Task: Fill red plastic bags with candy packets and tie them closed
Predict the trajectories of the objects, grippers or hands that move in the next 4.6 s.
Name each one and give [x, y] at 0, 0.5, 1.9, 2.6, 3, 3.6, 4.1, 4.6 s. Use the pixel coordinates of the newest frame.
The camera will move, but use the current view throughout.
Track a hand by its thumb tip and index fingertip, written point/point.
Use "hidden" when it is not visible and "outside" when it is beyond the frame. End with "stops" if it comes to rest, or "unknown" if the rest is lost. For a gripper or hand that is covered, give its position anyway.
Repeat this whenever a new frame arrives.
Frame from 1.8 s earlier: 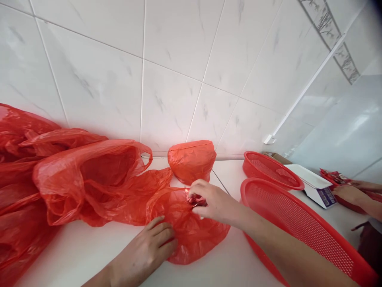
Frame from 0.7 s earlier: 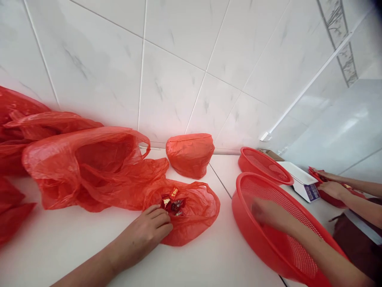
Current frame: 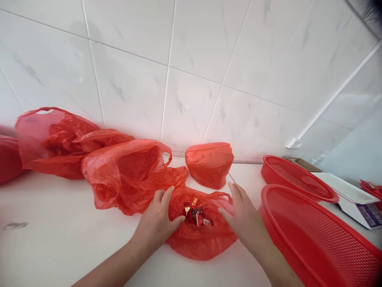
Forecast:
red plastic bag: [201, 226] [208, 199] [226, 221] [215, 221] [219, 217] [206, 221] [127, 226] outside
left hand: [178, 214]/[174, 188] [160, 157]/[153, 147] [210, 205]/[201, 198] [191, 193]/[196, 200] [195, 195]/[200, 207] [190, 243]/[206, 202] unknown
right hand: [224, 206]/[228, 187] [269, 165]/[265, 171] [218, 174]/[200, 181] [208, 192]/[204, 184] [213, 182]/[205, 181] [210, 179]/[206, 185] [195, 186]/[195, 191] [170, 206]/[167, 195]

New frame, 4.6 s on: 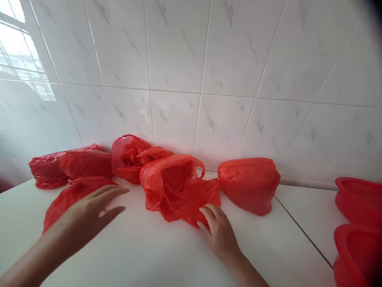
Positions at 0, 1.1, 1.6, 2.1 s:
red plastic bag: [200, 201] [215, 207] [257, 227] [241, 252]
left hand: [123, 206]/[128, 190] [216, 229]/[211, 231] [219, 252]/[199, 247] outside/[233, 216]
right hand: [203, 221]/[199, 209] [220, 222]/[218, 221] unknown

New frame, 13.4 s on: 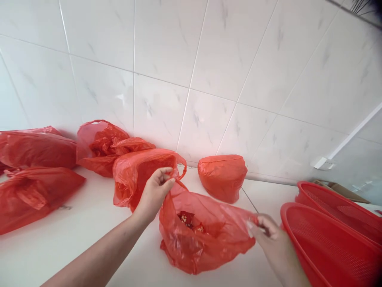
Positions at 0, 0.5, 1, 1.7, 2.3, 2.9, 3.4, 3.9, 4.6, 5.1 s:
red plastic bag: [202, 233] [222, 229] [217, 229] [210, 230] [213, 229] [220, 229] [156, 229] [72, 229] stops
red plastic bag: hidden hidden hidden hidden hidden hidden hidden hidden [161, 174] [198, 205]
large open red plastic bag: [140, 174] [140, 174] [140, 174] [140, 174] [140, 174] [140, 174] [140, 174] [140, 174] [144, 175] [174, 174]
left hand: [176, 177]/[174, 171] [213, 175]/[225, 167] [221, 209]/[224, 195] [200, 192]/[198, 196] [196, 207]/[200, 216] [207, 258]/[214, 212] unknown
right hand: [248, 220]/[251, 228] [275, 178]/[251, 180] [220, 184]/[212, 196] [219, 194]/[200, 201] [220, 190]/[213, 185] [224, 196]/[220, 197] [221, 198]/[218, 197] [212, 200]/[209, 199] [179, 208]/[178, 186] unknown

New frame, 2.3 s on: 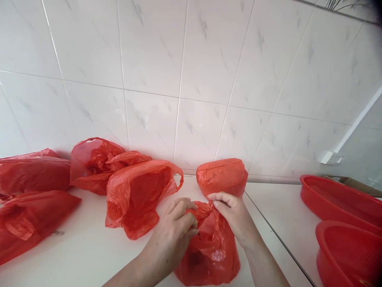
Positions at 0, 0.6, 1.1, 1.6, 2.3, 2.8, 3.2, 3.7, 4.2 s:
red plastic bag: [209, 250] [219, 247] [147, 254] [54, 264] stops
red plastic bag: hidden hidden hidden hidden [157, 188] [198, 219] [201, 213] [220, 246] [202, 226]
large open red plastic bag: [138, 195] [138, 195] [138, 195] [138, 195] [134, 194] [151, 191] stops
left hand: [191, 223]/[195, 234] [208, 284]/[213, 226] unknown
right hand: [216, 201]/[209, 196] [226, 205]/[222, 206] [222, 208]/[220, 207] [213, 211]/[211, 210] [178, 224]/[175, 199] unknown

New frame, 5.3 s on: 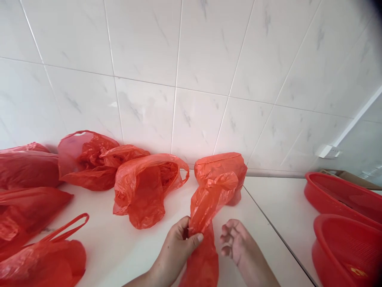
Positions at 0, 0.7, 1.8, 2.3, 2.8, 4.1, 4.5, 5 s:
red plastic bag: [206, 227] [212, 235] [215, 246] [214, 246] [221, 247] [217, 246] [218, 247] [215, 245]
handful of candy packets: hidden hidden outside hidden hidden [213, 244] stops
left hand: [206, 233]/[202, 234] [174, 209]/[171, 202] [188, 227]/[186, 217] [190, 229]/[187, 221] [189, 226]/[192, 216] [194, 225]/[184, 197] [194, 224]/[185, 199] [197, 226]/[188, 200]
right hand: [236, 231]/[228, 225] [246, 217]/[238, 223] [365, 252]/[363, 248] unknown

